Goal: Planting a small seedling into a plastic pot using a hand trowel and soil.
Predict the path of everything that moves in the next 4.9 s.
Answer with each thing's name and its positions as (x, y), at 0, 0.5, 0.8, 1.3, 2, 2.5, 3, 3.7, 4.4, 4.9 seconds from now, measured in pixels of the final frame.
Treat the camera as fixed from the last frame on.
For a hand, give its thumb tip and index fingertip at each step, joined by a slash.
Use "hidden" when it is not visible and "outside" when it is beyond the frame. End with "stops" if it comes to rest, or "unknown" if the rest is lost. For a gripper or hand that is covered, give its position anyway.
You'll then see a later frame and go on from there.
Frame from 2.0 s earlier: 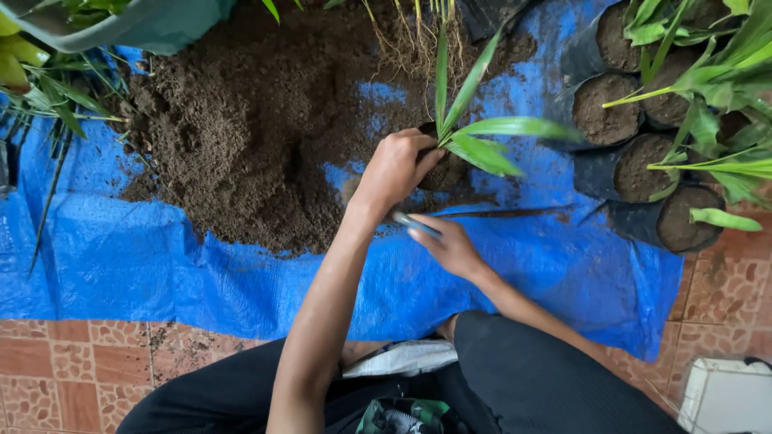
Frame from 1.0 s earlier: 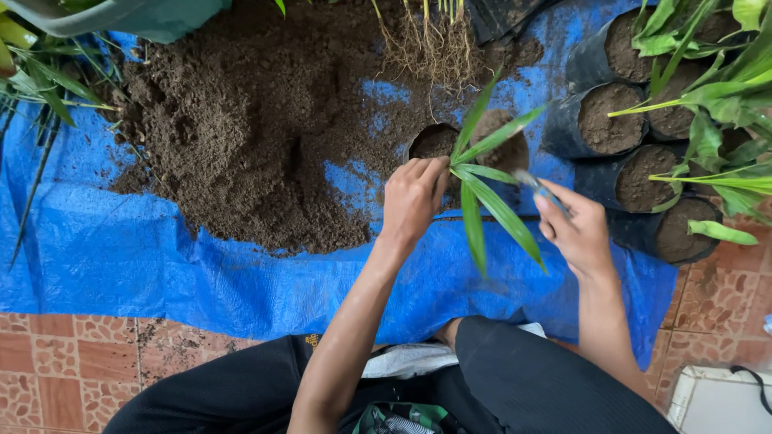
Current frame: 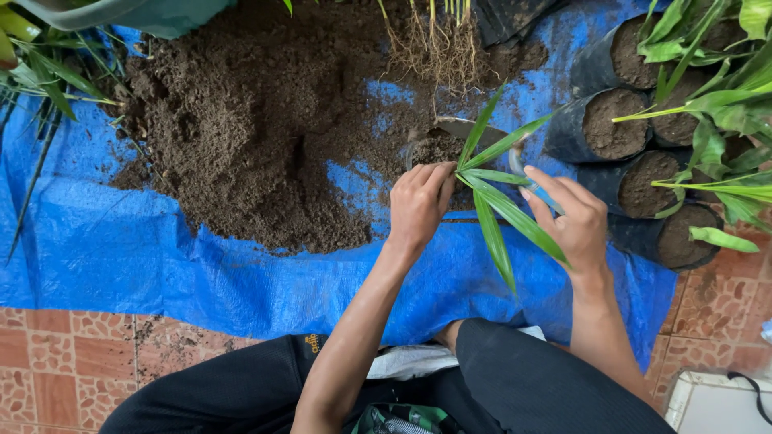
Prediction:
hand trowel with blue handle: (511, 149) (498, 141) (503, 134) (496, 141) (507, 152) (552, 161) (516, 178) (521, 137) (511, 134) (499, 136)
small green palm seedling: (463, 171) (459, 172) (459, 171) (460, 170) (455, 160) (451, 150) (453, 147) (471, 154) stops
left hand: (452, 172)/(454, 165) (450, 175)/(449, 167) (448, 175)/(447, 162) (449, 177)/(445, 165) (445, 167)/(440, 155) (441, 164)/(438, 148) (445, 160)/(440, 151) (451, 172)/(442, 148) (459, 200)/(441, 166) (460, 191)/(431, 142)
right hand: (526, 191)/(523, 169) (527, 164)/(517, 146) (534, 163)/(520, 139) (530, 164)/(513, 150) (529, 179)/(528, 151) (575, 192)/(588, 168) (528, 182)/(533, 179) (542, 156)/(551, 150) (520, 163)/(525, 153) (517, 175)/(518, 168)

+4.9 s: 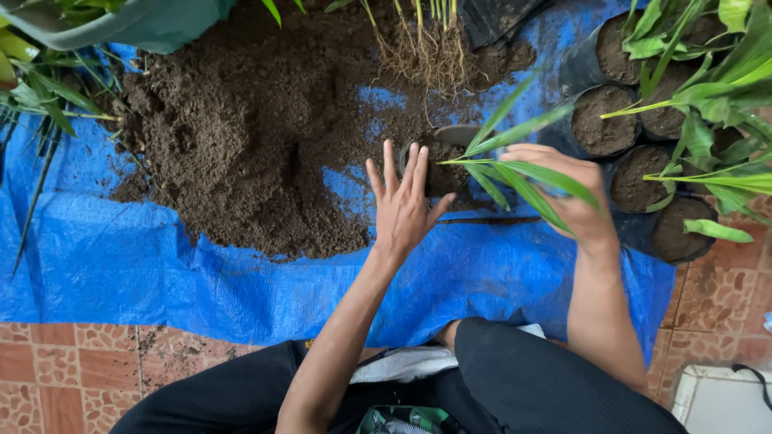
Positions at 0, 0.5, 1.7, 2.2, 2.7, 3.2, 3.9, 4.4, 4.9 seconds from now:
hand trowel with blue handle: (489, 140) (515, 150) (490, 187) (490, 177) (481, 159) (489, 158) (522, 169) (502, 186) (495, 198)
small green palm seedling: (468, 160) (467, 161) (419, 155) (421, 158) (434, 166) (430, 165) (425, 148) (433, 136) (443, 132)
left hand: (455, 195)/(424, 148) (463, 168)/(456, 152) (426, 166)/(421, 159) (439, 167)/(436, 160) (441, 167)/(434, 161) (437, 167)/(435, 160) (430, 159)/(423, 157) (438, 154)/(430, 154) (443, 153)/(433, 149)
right hand: (508, 178)/(509, 171) (521, 180)/(529, 183) (491, 214)/(486, 208) (493, 199)/(487, 195) (496, 193)/(486, 196) (499, 194)/(500, 203) (534, 179)/(540, 177) (513, 182)/(514, 178) (501, 209)/(508, 201)

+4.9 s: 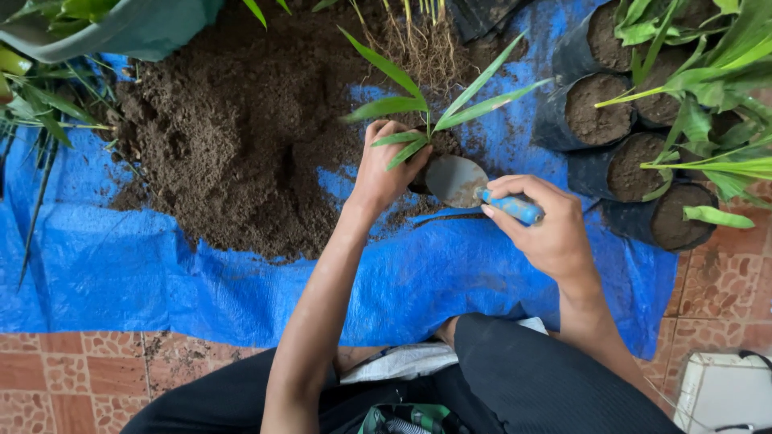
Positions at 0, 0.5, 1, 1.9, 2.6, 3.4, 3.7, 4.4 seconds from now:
hand trowel with blue handle: (480, 194) (457, 199) (443, 200) (435, 205) (458, 184) (504, 193) (491, 171) (482, 133)
small green palm seedling: (429, 130) (432, 130) (436, 140) (442, 129) (445, 119) (422, 160) (420, 170) (428, 171)
left hand: (431, 151)/(421, 148) (434, 153)/(423, 146) (432, 158)/(422, 153) (423, 156)/(422, 149) (425, 155)/(423, 150) (427, 168)/(420, 156) (429, 169)/(419, 159) (424, 171)/(419, 166)
right hand: (487, 205)/(494, 197) (462, 200)/(467, 197) (450, 201)/(457, 196) (440, 212)/(446, 209) (480, 169)/(491, 171) (507, 199)/(517, 196) (488, 184)/(498, 181) (496, 155)/(502, 156)

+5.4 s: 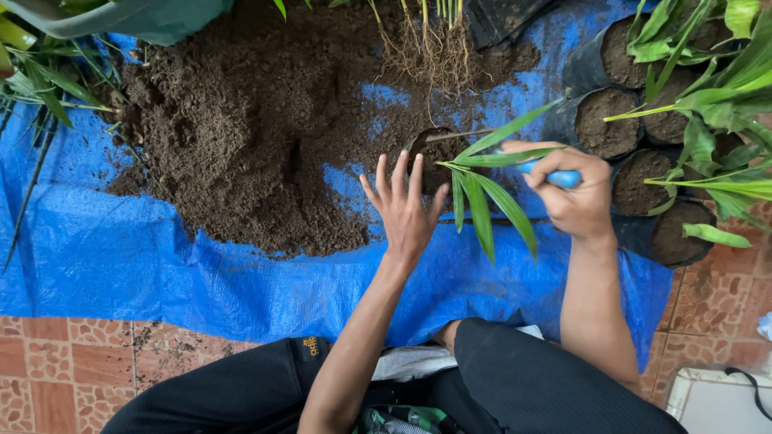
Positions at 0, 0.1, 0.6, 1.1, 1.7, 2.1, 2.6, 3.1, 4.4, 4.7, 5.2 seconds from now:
hand trowel with blue handle: (502, 140) (512, 140) (601, 196) (541, 206) (507, 175) (492, 174) (482, 176) (483, 178) (425, 236) (374, 230) (376, 188)
small green palm seedling: (457, 165) (457, 165) (457, 165) (465, 153) (419, 157) (420, 156) (420, 153) (424, 147) (436, 139) (434, 143) (445, 154)
left hand: (447, 183)/(422, 157) (454, 192)/(423, 159) (451, 204)/(421, 156) (456, 165)/(449, 150) (425, 170)/(419, 171) (429, 171)/(417, 172) (434, 165)/(418, 171) (425, 164)/(417, 170) (429, 159)/(427, 156) (431, 161)/(426, 159) (443, 168)/(439, 161)
right hand: (519, 175)/(524, 187) (540, 172)/(542, 188) (630, 237)/(662, 225) (568, 233)/(594, 219) (513, 194)/(526, 196) (496, 192)/(501, 191) (487, 192)/(489, 192) (490, 196)/(490, 194) (447, 245)/(434, 232) (397, 244)/(389, 224) (415, 227)/(415, 226)

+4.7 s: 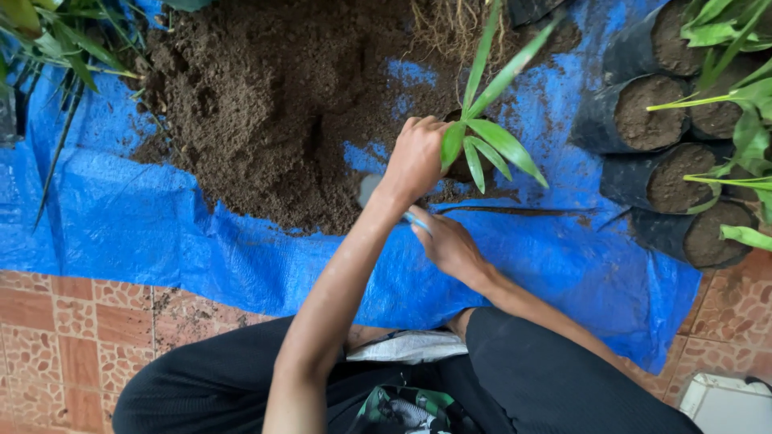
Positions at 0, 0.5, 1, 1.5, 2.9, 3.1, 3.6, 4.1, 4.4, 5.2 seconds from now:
hand trowel with blue handle: (396, 210) (395, 171) (393, 156) (508, 224) (603, 140) (590, 139) (563, 138) (570, 129) stops
small green palm seedling: (464, 123) (473, 135) (467, 146) (469, 141) (497, 143) (494, 138) (503, 149) stops
left hand: (459, 144)/(453, 142) (470, 152)/(466, 145) (461, 153)/(466, 149) (464, 155)/(462, 149) (472, 149)/(472, 142) (474, 152)/(471, 139) (476, 162)/(466, 120) (475, 193)/(461, 133) (474, 202)/(464, 150) (471, 202)/(457, 137)
right hand: (417, 227)/(410, 207) (436, 213)/(435, 213) (436, 216)/(432, 206) (510, 257)/(504, 233) (538, 202)/(528, 177) (539, 199)/(535, 174) (544, 175)/(555, 156) (469, 195)/(477, 134) (479, 192)/(473, 140) (492, 191)/(479, 141)

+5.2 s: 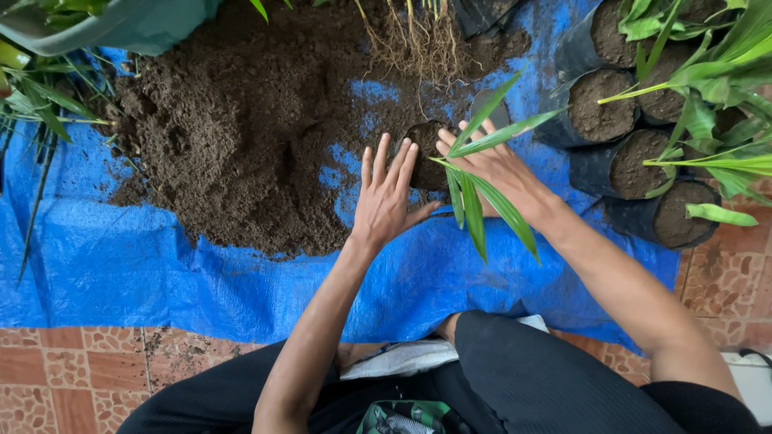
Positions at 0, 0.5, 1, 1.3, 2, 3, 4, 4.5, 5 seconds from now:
small green palm seedling: (449, 162) (449, 162) (449, 162) (449, 162) (449, 162) (429, 151) (466, 150) (417, 137) (416, 134)
left hand: (439, 206)/(415, 145) (440, 212)/(421, 158) (439, 213)/(433, 169) (443, 215)/(436, 171) (440, 205)/(424, 130) (439, 206)/(421, 146) (444, 213)/(423, 157) (457, 213)/(429, 162) (456, 202)/(432, 161)
right hand: (459, 192)/(437, 146) (452, 211)/(437, 157) (458, 212)/(440, 161) (470, 203)/(448, 156) (452, 195)/(433, 139) (440, 153)/(430, 149) (440, 178)/(443, 154) (421, 148)/(419, 143) (424, 149)/(421, 146)

